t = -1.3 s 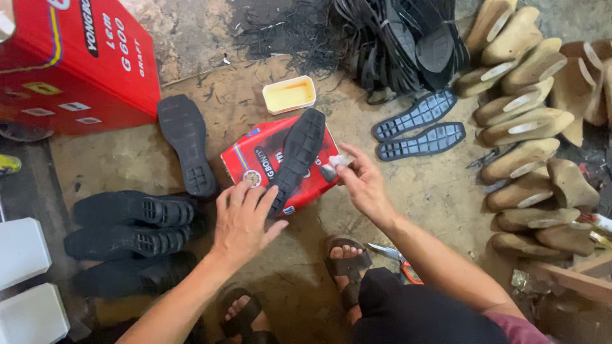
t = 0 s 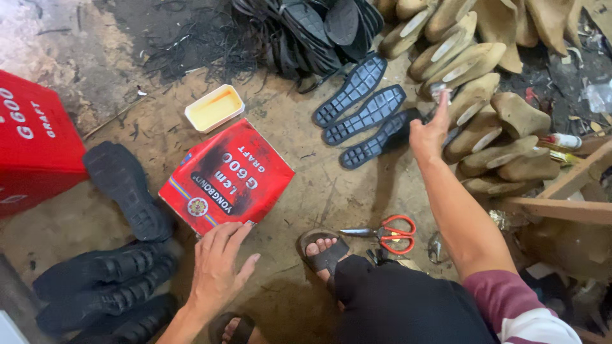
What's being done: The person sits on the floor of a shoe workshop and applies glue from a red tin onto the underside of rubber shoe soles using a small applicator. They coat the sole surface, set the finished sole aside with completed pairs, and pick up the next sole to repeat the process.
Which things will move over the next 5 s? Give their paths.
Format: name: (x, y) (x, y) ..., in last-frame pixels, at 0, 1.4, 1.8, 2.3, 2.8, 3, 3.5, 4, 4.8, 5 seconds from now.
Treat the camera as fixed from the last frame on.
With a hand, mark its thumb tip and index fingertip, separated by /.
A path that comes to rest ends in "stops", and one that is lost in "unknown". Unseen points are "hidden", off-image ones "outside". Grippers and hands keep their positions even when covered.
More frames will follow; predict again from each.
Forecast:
small glue applicator wad: (439, 93) (258, 96) (234, 98) (236, 98) (258, 138) (262, 137) (250, 170) (235, 154) (256, 184) (256, 164)
black rubber shoe sole: (126, 189) (129, 192) (244, 189) (245, 191) (245, 187) (244, 183) (246, 184) (248, 189) (246, 170) (244, 174)
left hand: (253, 260)/(246, 224) (140, 220)/(123, 213) (237, 254)/(231, 236) (237, 257)/(227, 236) (247, 247)/(235, 228) (248, 247)/(235, 226) (248, 246)/(238, 225) (249, 246)/(238, 224) (247, 232)/(236, 213) (235, 236)/(219, 212)
right hand: (415, 113)/(450, 77) (259, 99)/(257, 73) (226, 100)/(228, 97) (226, 102)/(230, 97) (264, 140)/(258, 128) (269, 146)/(263, 141) (261, 168)/(250, 166) (251, 158)/(240, 155) (270, 189)/(256, 181) (264, 172)/(255, 166)

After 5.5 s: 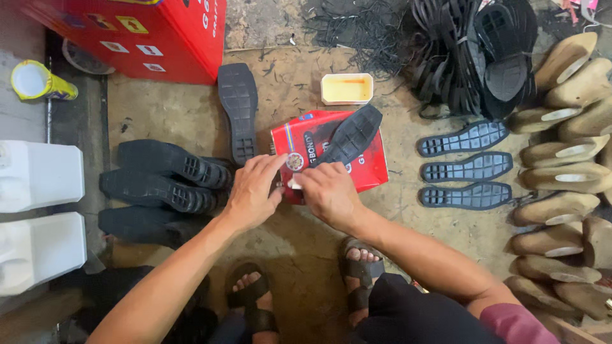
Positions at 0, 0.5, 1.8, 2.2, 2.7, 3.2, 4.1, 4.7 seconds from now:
small glue applicator wad: (295, 182) (329, 189) (365, 109) (337, 171) (303, 183) (326, 187) (439, 172) (499, 233)
black rubber shoe sole: (342, 145) (337, 149) (334, 152) (336, 151) (342, 147) (337, 150) (400, 187) (454, 220)
left hand: (281, 190)/(285, 156) (289, 190)/(287, 152) (287, 189)/(284, 146) (287, 190)/(284, 147) (288, 188)/(284, 145) (284, 188)/(285, 148) (317, 240)/(323, 193) (295, 223)/(300, 185)
right hand: (307, 190)/(298, 176) (341, 197)/(322, 184) (376, 112)/(372, 103) (351, 182)/(344, 171) (321, 187)/(312, 178) (338, 195)/(334, 181) (402, 193)/(450, 173) (467, 224)/(516, 235)

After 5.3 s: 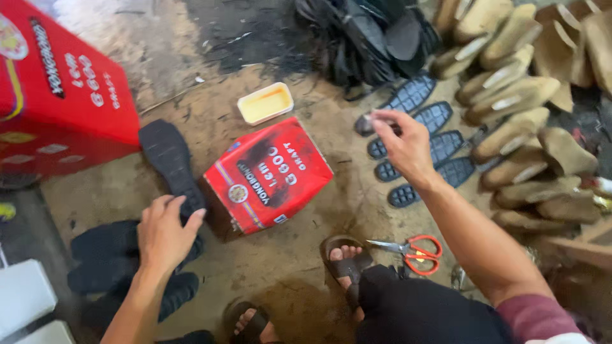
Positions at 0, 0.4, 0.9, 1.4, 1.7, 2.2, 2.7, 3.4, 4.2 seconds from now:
small glue applicator wad: (366, 123) (290, 94) (280, 96) (290, 80) (298, 134) (297, 131) (296, 147) (303, 115) (291, 182)
black rubber shoe sole: (172, 167) (177, 167) (168, 166) (253, 177) (276, 175) (284, 179) (285, 175) (285, 172) (284, 166)
left hand: (201, 214)/(181, 198) (213, 210)/(196, 197) (178, 202)/(177, 196) (258, 240)/(249, 227) (275, 246)/(272, 235) (272, 238)/(268, 221) (276, 237)/(272, 217) (276, 235)/(273, 214) (272, 230)/(265, 208)
right hand: (377, 123)/(378, 111) (281, 95)/(286, 92) (270, 99)/(274, 95) (289, 81)/(290, 75) (305, 138)/(302, 130) (302, 135)/(297, 127) (302, 159)/(293, 157) (307, 123)/(302, 118) (298, 188)/(292, 182)

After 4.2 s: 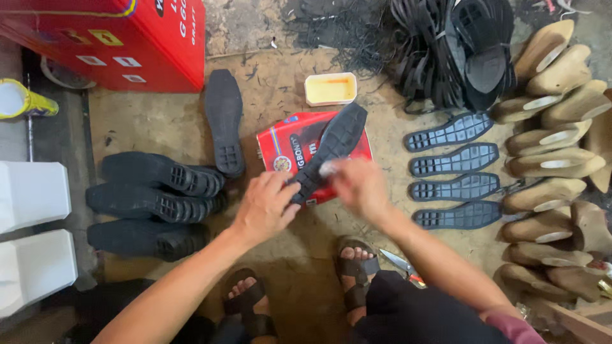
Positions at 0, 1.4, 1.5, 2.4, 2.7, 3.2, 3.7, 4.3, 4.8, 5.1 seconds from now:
small glue applicator wad: (328, 169) (330, 175) (335, 171) (355, 98) (362, 122) (303, 202) (347, 180) (423, 177) (484, 242) (488, 238)
black rubber shoe sole: (329, 151) (328, 150) (328, 152) (326, 152) (326, 153) (328, 151) (329, 152) (393, 192) (444, 236) (447, 237)
left hand: (293, 209)/(294, 186) (285, 191)/(281, 155) (285, 192)/(281, 155) (284, 192)/(280, 155) (284, 192)/(280, 154) (284, 192)/(280, 154) (296, 212)/(302, 171) (285, 212)/(281, 175) (205, 155)/(192, 130) (219, 162)/(196, 128)
right hand: (332, 177)/(330, 169) (335, 187)/(326, 177) (338, 184)/(330, 176) (356, 101)/(349, 100) (368, 133)/(365, 124) (312, 217)/(303, 201) (356, 182)/(355, 165) (391, 203)/(434, 178) (452, 242)/(497, 243) (461, 240)/(504, 237)

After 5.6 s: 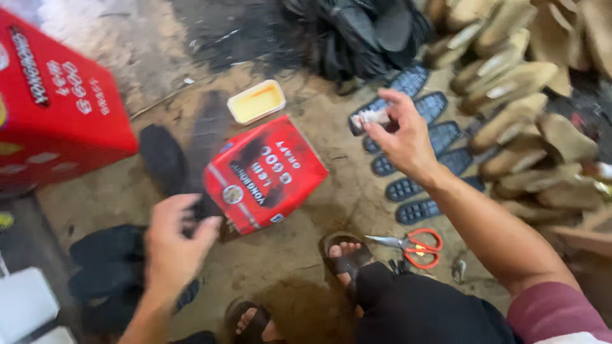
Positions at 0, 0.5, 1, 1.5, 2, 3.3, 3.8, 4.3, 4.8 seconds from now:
small glue applicator wad: (367, 118) (274, 97) (268, 96) (270, 93) (301, 131) (303, 121) (289, 154) (258, 201) (264, 218)
black rubber shoe sole: (204, 153) (268, 179) (264, 176) (261, 177) (261, 179) (262, 179) (259, 174) (262, 167) (264, 170)
left hand: (211, 225)/(191, 203) (262, 233)/(254, 210) (270, 231)/(258, 209) (275, 233)/(261, 210) (274, 235)/(261, 209) (275, 233)/(261, 208) (269, 226)/(257, 202) (258, 225)/(235, 197) (258, 220)/(237, 189)
right hand: (370, 125)/(378, 104) (271, 98)/(270, 94) (261, 99)/(261, 96) (261, 93)/(260, 92) (307, 137)/(302, 133) (314, 126)/(307, 119) (298, 162)/(287, 156) (273, 202)/(262, 196) (292, 231)/(273, 230)

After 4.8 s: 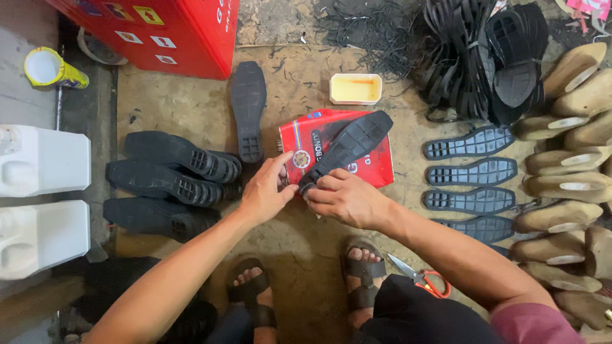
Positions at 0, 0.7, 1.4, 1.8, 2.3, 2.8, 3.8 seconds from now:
small glue applicator wad: (308, 190) (322, 177) (402, 97) (355, 164) (382, 145) (386, 142) (339, 135)
black rubber shoe sole: (346, 148) (344, 150) (340, 153) (336, 154) (347, 154) (344, 161) (331, 148)
left hand: (295, 190)/(291, 153) (293, 188)/(286, 150) (291, 189)/(282, 150) (286, 187)/(289, 152) (333, 211)/(325, 163) (332, 217)/(341, 179) (300, 213)/(320, 189)
right hand: (327, 214)/(311, 205) (337, 188)/(331, 174) (397, 101)/(394, 98) (361, 170)/(362, 152) (356, 182)/(391, 156) (353, 181)/(397, 150) (348, 182)/(347, 142)

